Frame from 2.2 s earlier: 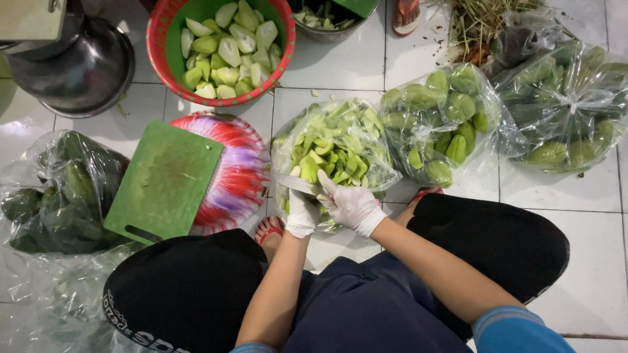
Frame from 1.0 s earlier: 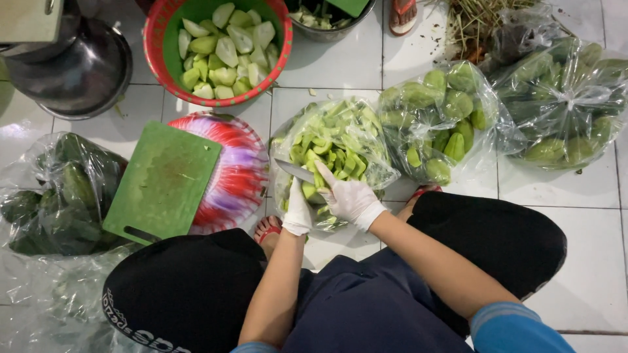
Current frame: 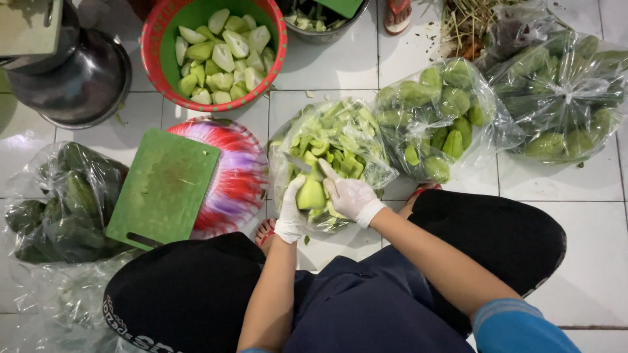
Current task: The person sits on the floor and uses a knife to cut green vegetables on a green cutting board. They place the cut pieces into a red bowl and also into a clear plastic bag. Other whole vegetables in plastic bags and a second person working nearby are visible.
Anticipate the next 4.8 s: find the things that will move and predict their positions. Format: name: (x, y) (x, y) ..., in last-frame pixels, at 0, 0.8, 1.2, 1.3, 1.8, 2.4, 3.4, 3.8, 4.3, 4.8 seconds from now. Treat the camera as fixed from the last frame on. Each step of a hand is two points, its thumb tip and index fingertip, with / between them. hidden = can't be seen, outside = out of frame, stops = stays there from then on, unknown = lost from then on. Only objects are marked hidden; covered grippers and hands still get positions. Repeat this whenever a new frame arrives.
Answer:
kitchen knife with pink handle: (310, 171) (326, 177) (302, 190) (300, 189) (306, 175) (313, 167) (302, 193) (304, 181) (303, 189) (303, 183)
peeled chayote (whole, then one half): (311, 194) (310, 184) (299, 183) (299, 182) (309, 184) (309, 185) (304, 186) (299, 181) stops
left hand: (306, 176)/(309, 172) (295, 172)/(309, 174) (292, 171)/(305, 172) (293, 171)/(305, 172) (295, 170)/(305, 172) (302, 167)/(311, 168) (305, 176)/(308, 178) (281, 167)/(291, 164) stops
right hand: (326, 182)/(322, 164) (322, 184)/(330, 189) (320, 202)/(313, 174) (319, 201)/(311, 173) (317, 188)/(317, 164) (325, 177)/(324, 160) (317, 198)/(316, 191) (318, 187)/(321, 164) (316, 198)/(310, 175) (324, 194)/(316, 167)

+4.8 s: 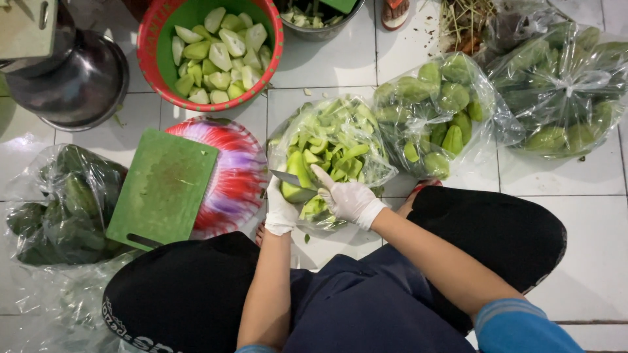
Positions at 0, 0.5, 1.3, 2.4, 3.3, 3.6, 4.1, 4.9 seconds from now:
kitchen knife with pink handle: (301, 182) (304, 173) (306, 170) (328, 166) (314, 174) (325, 171) (308, 183) (300, 186)
peeled chayote (whole, then one half): (297, 180) (303, 181) (309, 190) (312, 181) (313, 183) (317, 188) (303, 180) (300, 180)
left hand: (281, 164)/(292, 162) (290, 165)/(298, 163) (312, 184)/(304, 173) (313, 178)/(313, 178) (323, 192)/(305, 170) (327, 199)/(309, 173) (284, 165)/(295, 167) (272, 195)/(281, 194)
right hand: (322, 193)/(314, 166) (318, 185)/(315, 160) (318, 182)/(327, 178) (331, 163)/(333, 180) (321, 181)/(324, 163) (324, 177)/(326, 163) (317, 190)/(319, 164) (317, 198)/(314, 174)

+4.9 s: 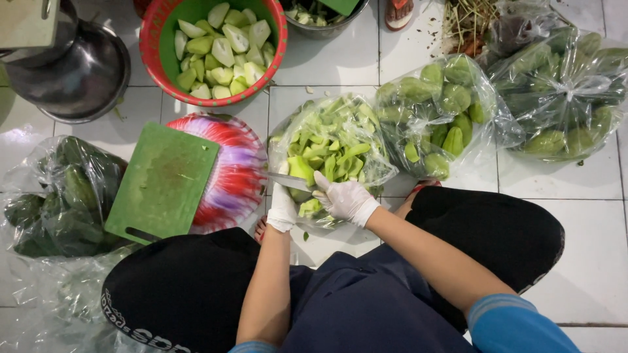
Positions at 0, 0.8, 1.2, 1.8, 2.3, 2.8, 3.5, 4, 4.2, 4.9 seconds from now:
kitchen knife with pink handle: (300, 184) (307, 181) (307, 178) (327, 173) (310, 179) (306, 183) (308, 169) (332, 149) (341, 151) (333, 168)
peeled chayote (whole, then one half): (300, 178) (300, 182) (303, 186) (317, 193) (301, 175) (299, 174) (306, 184) (300, 178) (300, 177) (183, 184)
left hand: (272, 193)/(281, 191) (301, 166)/(303, 166) (305, 167)/(306, 166) (330, 192)/(321, 176) (290, 164)/(296, 162) (287, 161)/(298, 163) (293, 168)/(306, 174) (290, 168)/(302, 167) (287, 170)/(295, 165) (158, 170)/(168, 165)
right hand: (317, 196)/(315, 173) (324, 191)/(321, 164) (324, 189)/(316, 162) (325, 175)/(323, 167) (321, 188)/(318, 169) (318, 193)/(311, 167) (325, 183)/(316, 155) (344, 170)/(334, 156) (344, 173)/(340, 163) (317, 177)/(322, 159)

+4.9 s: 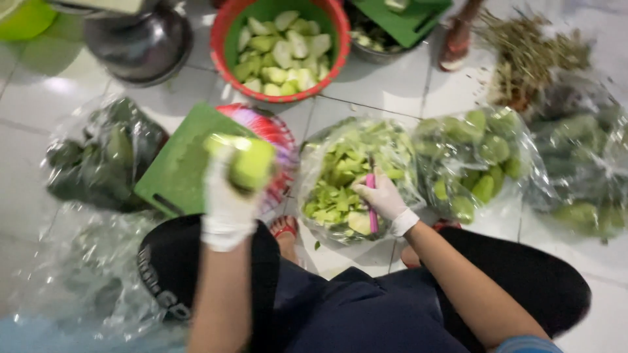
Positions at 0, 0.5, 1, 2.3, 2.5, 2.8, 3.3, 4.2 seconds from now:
kitchen knife with pink handle: (371, 184) (274, 164) (233, 145) (230, 137) (232, 139) (234, 139) (248, 156) (244, 147)
peeled chayote (whole, then one half): (245, 162) (190, 154) (214, 143) (227, 137) (226, 136) (227, 136) (225, 141) (207, 155)
left hand: (232, 143)/(234, 141) (200, 143)/(190, 150) (203, 136)/(204, 142) (224, 136)/(213, 136) (223, 135)/(214, 134) (225, 136)/(216, 135) (227, 139)/(215, 139) (207, 150)/(207, 149)
right hand: (355, 189)/(362, 174) (274, 174)/(279, 162) (236, 161)/(233, 148) (238, 153)/(248, 150) (239, 155)/(248, 153) (240, 156)/(252, 151) (248, 166)/(256, 155) (250, 164)/(260, 164)

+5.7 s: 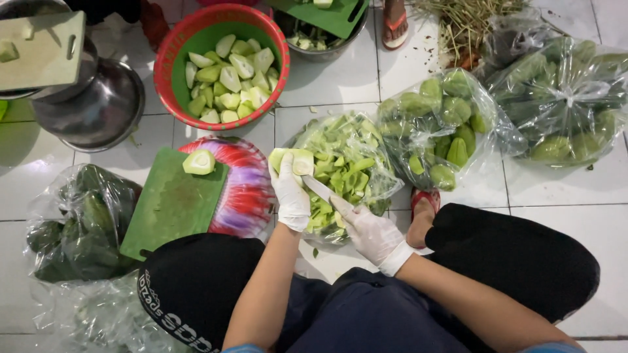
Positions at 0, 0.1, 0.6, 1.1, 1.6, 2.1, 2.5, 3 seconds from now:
kitchen knife with pink handle: (329, 195) (331, 194) (325, 197) (339, 202) (370, 177) (366, 196) (362, 188) (361, 192)
peeled chayote (whole, then one half): (292, 163) (294, 163) (298, 177) (320, 179) (316, 186) (220, 100) (204, 76) (204, 76)
left hand: (289, 153)/(278, 151) (290, 154)/(277, 152) (294, 168)/(283, 174) (312, 171)/(300, 171) (313, 178)/(303, 176) (202, 95)/(217, 98) (214, 145)/(180, 141) (219, 161)/(205, 158)
right hand: (345, 227)/(336, 207) (348, 223)/(337, 205) (337, 223)/(330, 203) (336, 213)/(347, 179) (366, 176)/(361, 186) (359, 184)/(363, 194) (360, 183)/(368, 211) (348, 179)/(355, 190)

